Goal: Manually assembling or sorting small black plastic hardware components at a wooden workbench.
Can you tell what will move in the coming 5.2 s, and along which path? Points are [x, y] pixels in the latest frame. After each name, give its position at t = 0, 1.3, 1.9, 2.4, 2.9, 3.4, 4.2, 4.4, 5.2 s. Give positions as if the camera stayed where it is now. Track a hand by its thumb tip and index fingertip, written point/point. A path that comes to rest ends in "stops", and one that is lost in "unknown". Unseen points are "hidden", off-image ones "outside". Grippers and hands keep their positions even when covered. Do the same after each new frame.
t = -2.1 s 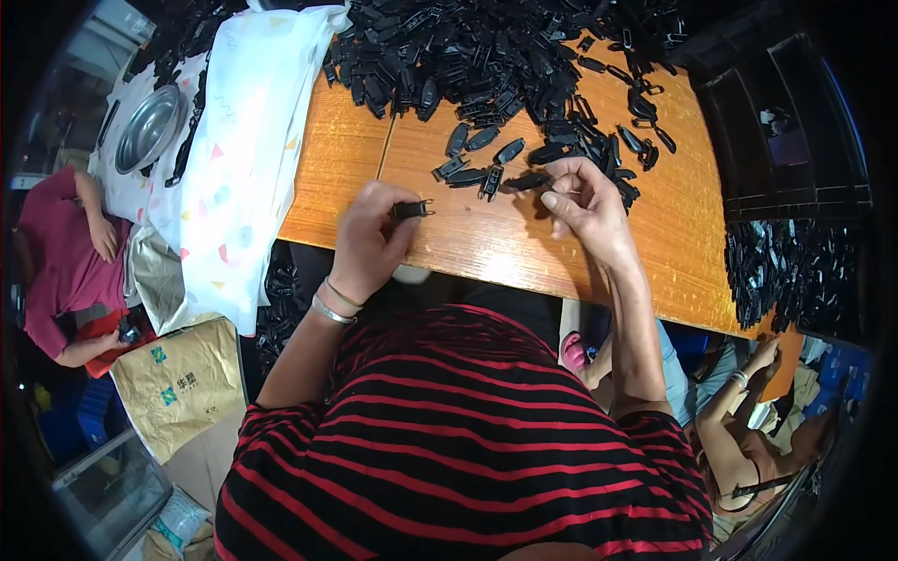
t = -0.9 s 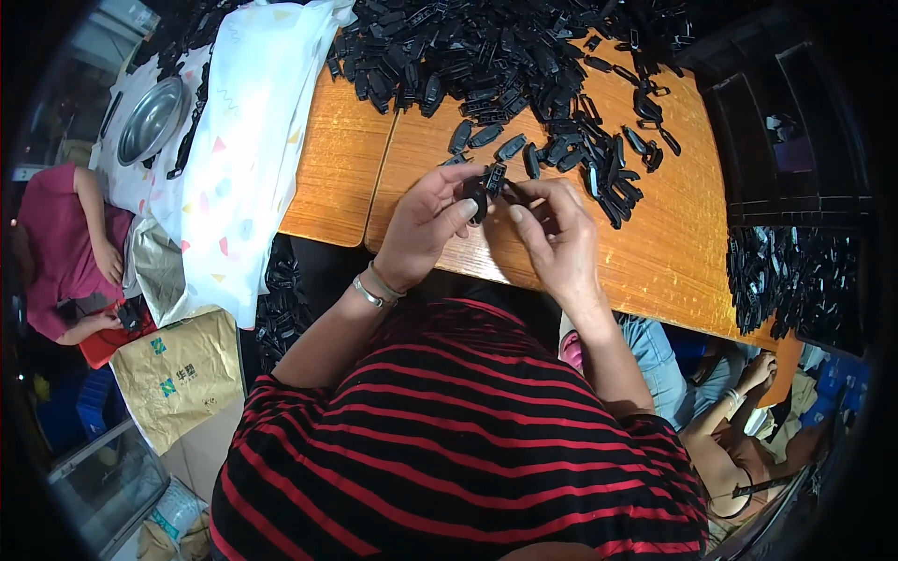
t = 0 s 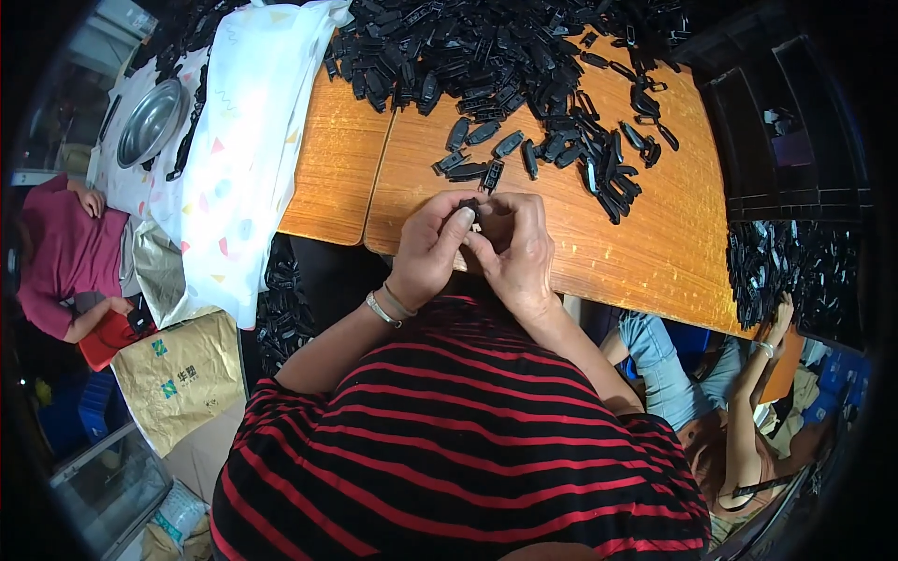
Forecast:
black plastic clip cover: [466, 171] [480, 179] [471, 180] [487, 179] [476, 204] hidden hidden hidden hidden
black plastic clip loop: [529, 158] [524, 168] [528, 186] [501, 183] hidden hidden hidden hidden hidden
left hand: [471, 214]/[482, 198] [467, 175]/[464, 175] [469, 185]/[476, 166] [480, 189]/[486, 169] [474, 201]/[484, 197] [351, 243]/[349, 250] [514, 194]/[505, 169] [503, 189]/[505, 168] [481, 196]/[481, 182]
right hand: [472, 227]/[492, 197] [536, 178]/[526, 154] [524, 194]/[532, 176] [499, 196]/[506, 178] [464, 223]/[486, 185] [473, 231]/[479, 209] [590, 183]/[590, 168] [578, 178]/[578, 160] [564, 178]/[569, 162]

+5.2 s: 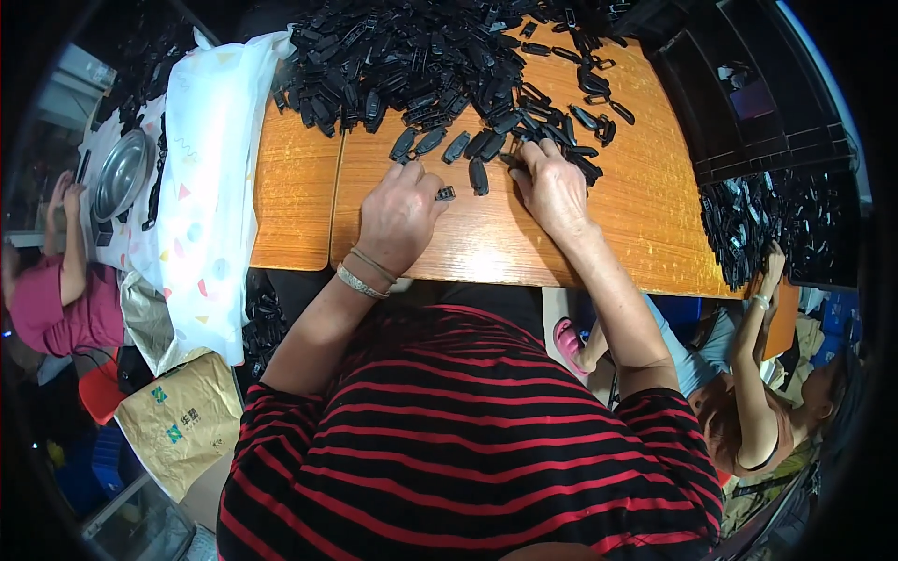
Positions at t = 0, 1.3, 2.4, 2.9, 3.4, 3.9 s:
black plastic clip cover: [443, 194] [445, 187] [392, 242] hidden hidden hidden
black plastic clip loop: [514, 163] [468, 184] [405, 243] hidden hidden hidden
black plastic clip loop: hidden [515, 157] [515, 157] [519, 155] [492, 188] [507, 191]
left hand: [439, 204]/[436, 190] [442, 195]/[448, 176] [385, 216]/[403, 236] [331, 238]/[321, 222] [400, 179]/[391, 166] [406, 191]/[401, 165]
right hand: [521, 171]/[524, 155] [468, 200]/[474, 182] [393, 252]/[403, 224] [522, 166]/[517, 147] [505, 197]/[497, 175] [517, 198]/[516, 180]

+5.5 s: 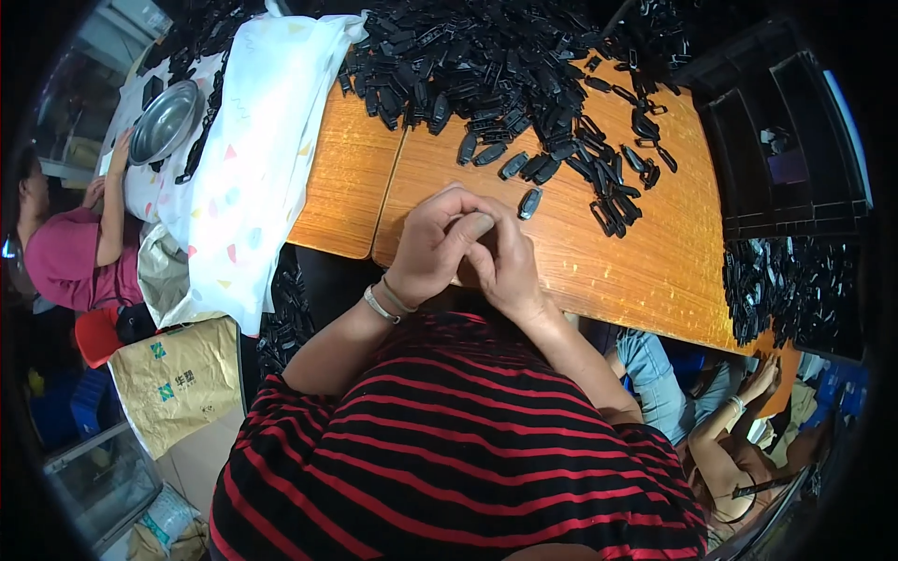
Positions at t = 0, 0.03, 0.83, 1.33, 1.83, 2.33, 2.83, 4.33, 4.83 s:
black plastic clip cover: [529, 203] [529, 203] [529, 203] [531, 199] [520, 200] [511, 219] hidden hidden hidden
black plastic clip loop: [602, 217] [602, 217] [602, 210] [574, 215] [537, 205] [524, 225] hidden hidden hidden
black plastic clip cover: [512, 165] [512, 165] [512, 165] [512, 165] [512, 165] [512, 165] [512, 165] [525, 181] [507, 203]
black plastic clip loop: hidden hidden hidden hidden hidden hidden hidden [541, 186] [520, 211]
left hand: [477, 216]/[487, 216] [478, 217]/[487, 218] [481, 219]/[498, 207] [513, 211]/[516, 202] [513, 212]/[520, 192] [509, 220]/[518, 214] [371, 250]/[371, 258] [520, 192]/[526, 172] [505, 206]/[514, 198]
right hand: [464, 234]/[490, 191] [461, 237]/[484, 194] [599, 222]/[607, 212] [563, 223]/[574, 218] [532, 217]/[538, 206] [505, 235]/[530, 209] [495, 258]/[502, 229] [536, 201]/[551, 182] [504, 222]/[525, 196]

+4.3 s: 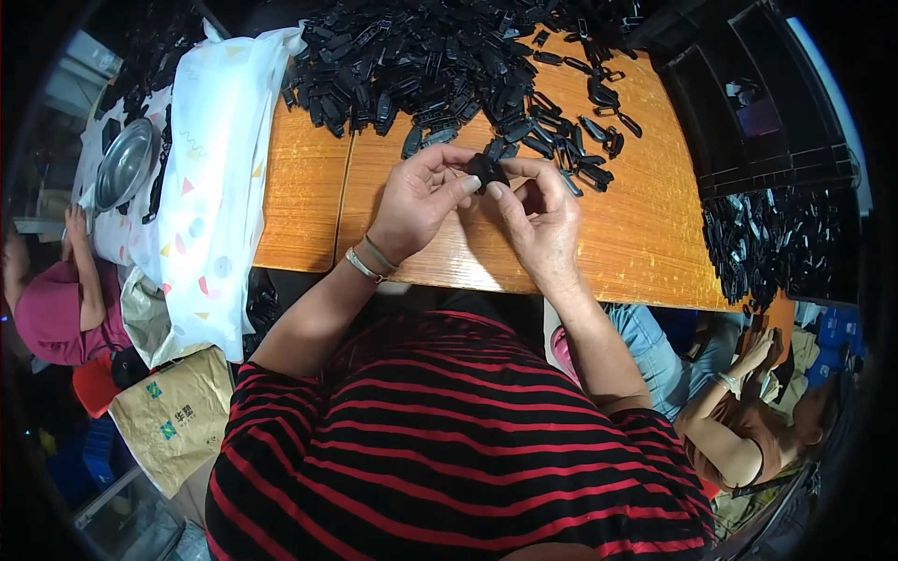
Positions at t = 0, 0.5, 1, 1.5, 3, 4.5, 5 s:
black plastic clip cover: [478, 170] [463, 195] hidden hidden hidden hidden hidden
black plastic clip loop: [495, 173] [478, 202] hidden hidden hidden hidden hidden
black plastic clip cover: [411, 142] [411, 142] [411, 142] [411, 142] [435, 187] hidden hidden
black plastic clip loop: [570, 184] [570, 184] [570, 184] [569, 177] [450, 198] hidden hidden
black plastic clip cover: [439, 137] [439, 137] [439, 137] [439, 137] [439, 137] hidden [451, 162]
left hand: [474, 182]/[479, 160] [462, 199]/[470, 189] [378, 227]/[387, 242] [363, 204]/[356, 190] [434, 192]/[442, 177] [449, 170]/[446, 158] [449, 168]/[444, 154]
right hand: [492, 188]/[505, 168] [463, 215]/[480, 186] [423, 248]/[431, 214] [570, 188]/[580, 178] [442, 207]/[451, 184] [545, 154]/[546, 155] [529, 183]/[534, 172]

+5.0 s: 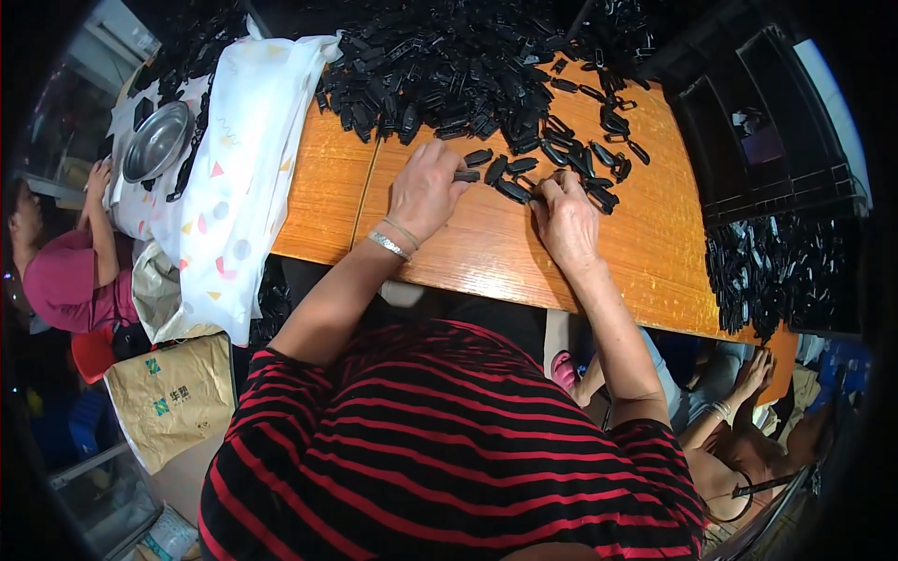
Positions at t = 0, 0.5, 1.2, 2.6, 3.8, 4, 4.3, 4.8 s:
black plastic clip cover: [466, 175] [469, 180] [476, 181] [390, 256] hidden hidden hidden hidden
black plastic clip loop: [530, 187] [523, 191] [492, 188] hidden hidden hidden hidden hidden
black plastic clip loop: hidden hidden hidden [570, 179] [544, 211] [543, 209] [537, 202] [523, 211]
left hand: [464, 181]/[460, 168] [466, 187]/[465, 178] [467, 192]/[473, 172] [391, 227]/[396, 250] [509, 206]/[498, 192] [514, 215]/[506, 199] [510, 203]/[515, 186] [507, 210]/[516, 189]
right hand: [538, 200]/[543, 191] [522, 194]/[524, 173] [485, 199]/[494, 183] [451, 250]/[464, 225] [536, 224]/[550, 218] [531, 222]/[545, 219] [531, 216]/[539, 210] [509, 224]/[525, 214]

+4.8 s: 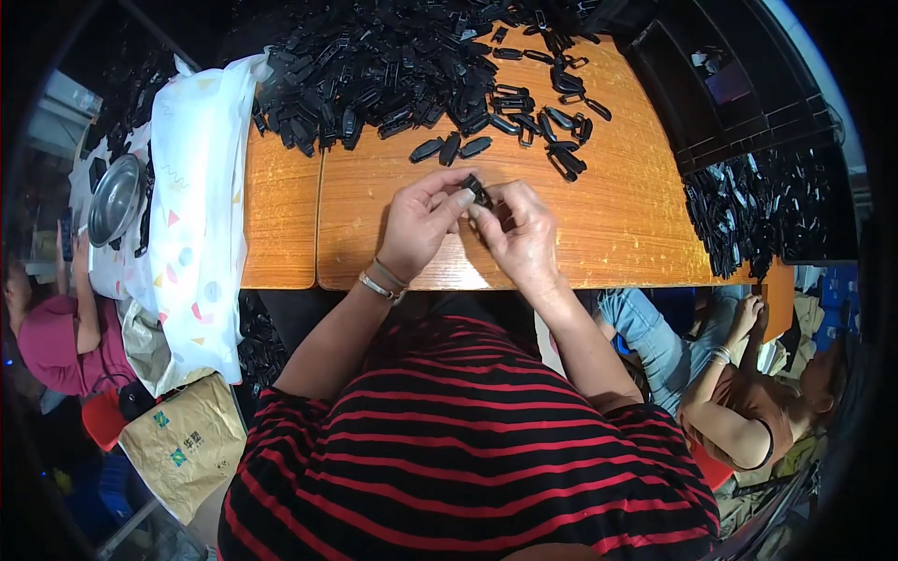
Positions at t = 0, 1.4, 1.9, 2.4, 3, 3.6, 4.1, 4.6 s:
black plastic clip cover: [425, 149] [425, 149] [426, 159] [417, 171] [425, 172] [454, 182] [438, 200] [331, 282]
black plastic clip loop: hidden [517, 138] [511, 157] [491, 199] [500, 203] [472, 184] [453, 208] hidden
left hand: [469, 198]/[474, 173] [394, 194]/[393, 183] [423, 158]/[419, 152] [419, 179]/[414, 164] [422, 177]/[424, 166] [445, 186]/[452, 169] [439, 207]/[449, 191] [331, 265]/[336, 281]
right hand: [474, 211]/[488, 198] [515, 144]/[526, 132] [518, 172]/[529, 164] [501, 207]/[507, 195] [501, 214]/[511, 203] [469, 198]/[477, 178] [444, 222]/[458, 191] [376, 271]/[377, 237]

